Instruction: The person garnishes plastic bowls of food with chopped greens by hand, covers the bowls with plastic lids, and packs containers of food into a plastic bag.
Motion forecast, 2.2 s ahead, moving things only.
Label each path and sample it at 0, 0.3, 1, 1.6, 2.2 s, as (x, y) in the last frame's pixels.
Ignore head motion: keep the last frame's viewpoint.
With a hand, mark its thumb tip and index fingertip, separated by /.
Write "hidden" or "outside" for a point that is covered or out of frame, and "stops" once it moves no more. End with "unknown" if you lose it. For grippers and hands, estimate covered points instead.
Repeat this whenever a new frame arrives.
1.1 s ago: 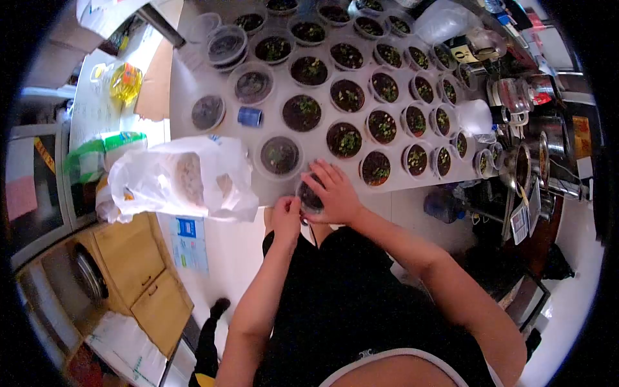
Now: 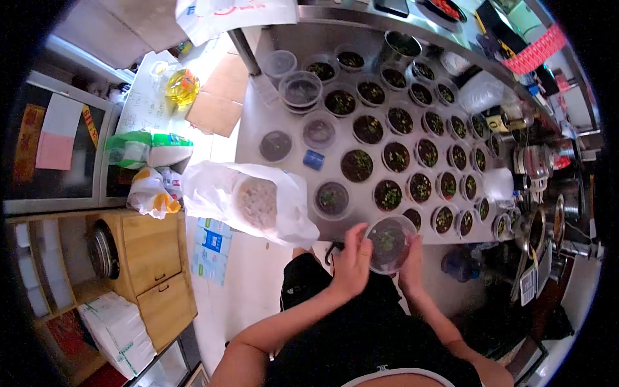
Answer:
lidded clear plastic bowl of food: (390, 244) (376, 198) (272, 148) (257, 134) (257, 134)
left hand: (367, 242)/(365, 228) (345, 187)/(348, 172) (260, 139)/(253, 137) (305, 133)/(304, 120) (308, 125)/(308, 125)
right hand: (413, 235)/(395, 230) (410, 200)/(390, 191) (282, 161)/(291, 149) (311, 143)/(335, 122) (306, 143)/(329, 116)

